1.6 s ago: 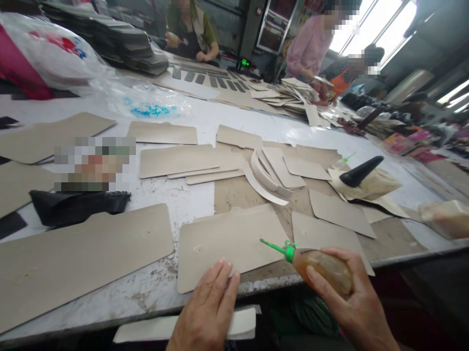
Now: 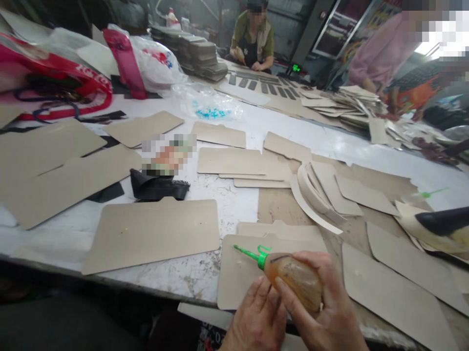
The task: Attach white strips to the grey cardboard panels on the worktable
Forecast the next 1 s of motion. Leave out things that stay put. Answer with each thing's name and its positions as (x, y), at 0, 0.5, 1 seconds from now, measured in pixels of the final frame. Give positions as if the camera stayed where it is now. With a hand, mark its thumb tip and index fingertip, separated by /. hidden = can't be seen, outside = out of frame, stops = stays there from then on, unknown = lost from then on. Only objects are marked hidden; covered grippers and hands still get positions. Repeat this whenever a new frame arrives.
glue bottle with green nozzle: (293, 278) (295, 274) (329, 283)
bundle of white strips: (238, 327) (232, 320) (239, 324)
right hand: (289, 279)/(295, 261) (290, 275)/(295, 258) (324, 282)/(330, 267)

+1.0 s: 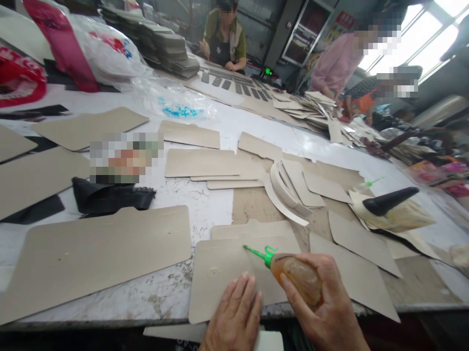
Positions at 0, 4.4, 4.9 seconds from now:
grey cardboard panel: (247, 276) hidden (185, 109)

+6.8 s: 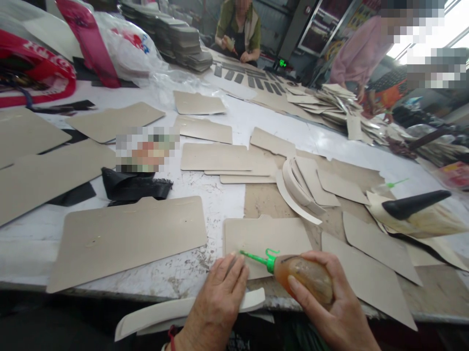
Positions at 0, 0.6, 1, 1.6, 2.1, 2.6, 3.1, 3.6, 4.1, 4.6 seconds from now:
glue bottle with green nozzle: (303, 277) (305, 276) (368, 285) (357, 285) (354, 280) (336, 283) (280, 260) (298, 261) (328, 264) (356, 268)
bundle of white strips: (191, 308) (191, 309) (188, 310) (233, 305) (233, 300) (240, 313) (225, 312) (229, 312) (263, 313) (286, 313)
grey cardboard panel: (268, 246) (268, 246) (268, 246) (268, 246) (268, 246) (271, 265) (263, 264) (264, 263) stops
left hand: (241, 286)/(250, 268) (240, 287)/(249, 269) (228, 290)/(244, 272) (270, 285)/(278, 269) (267, 283)/(279, 269) (278, 299)/(283, 283) (274, 295)/(281, 274) (271, 295)/(279, 283) (274, 296)/(279, 282) (270, 294)/(277, 281)
right hand: (298, 275)/(304, 263) (298, 273)/(306, 261) (363, 278)/(372, 273) (352, 284)/(363, 275) (347, 278)/(357, 268) (331, 280)/(338, 267) (276, 259)/(281, 246) (294, 260)/(299, 247) (324, 264)/(331, 253) (349, 266)/(361, 258)

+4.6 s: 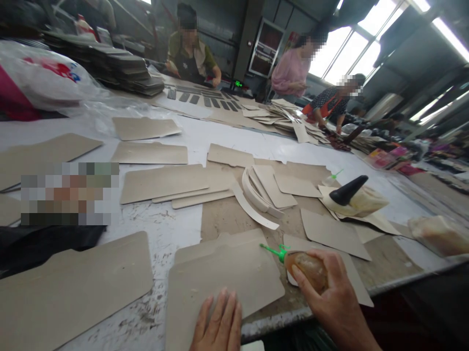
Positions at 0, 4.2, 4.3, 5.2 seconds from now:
glue bottle with green nozzle: (305, 269) hidden (300, 287) (247, 299)
bundle of white strips: (249, 347) (121, 271) outside outside
grey cardboard panel: (224, 292) (249, 161) stops
left hand: (230, 330)/(241, 308) (162, 259)/(187, 248) (181, 310)/(202, 288) (197, 340)/(210, 307)

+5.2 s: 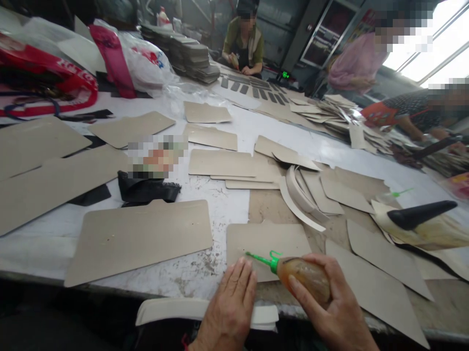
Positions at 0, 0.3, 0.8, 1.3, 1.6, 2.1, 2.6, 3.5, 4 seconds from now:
glue bottle with green nozzle: (303, 279) (297, 272) (360, 296) (360, 293) (363, 290) (376, 299) (281, 263) (318, 267) (292, 263)
bundle of white strips: (207, 312) (206, 312) (199, 312) (226, 308) (228, 307) (229, 312) stops
grey cardboard panel: (268, 250) (268, 250) (268, 250) (268, 250) (268, 250) (265, 259) (264, 266) stops
left hand: (246, 295)/(257, 275) (245, 295)/(256, 275) (236, 296)/(252, 277) (262, 294)/(277, 278) (263, 295)/(276, 279) (267, 301)/(279, 284) (274, 298)/(278, 286) (272, 299)/(277, 288) (271, 299)/(276, 290)
right hand: (297, 277)/(304, 264) (291, 269)/(298, 257) (354, 289)/(363, 282) (356, 289)/(364, 281) (357, 285)/(367, 277) (372, 293)/(376, 286) (276, 259)/(283, 247) (311, 264)/(319, 254) (287, 264)/(293, 250)

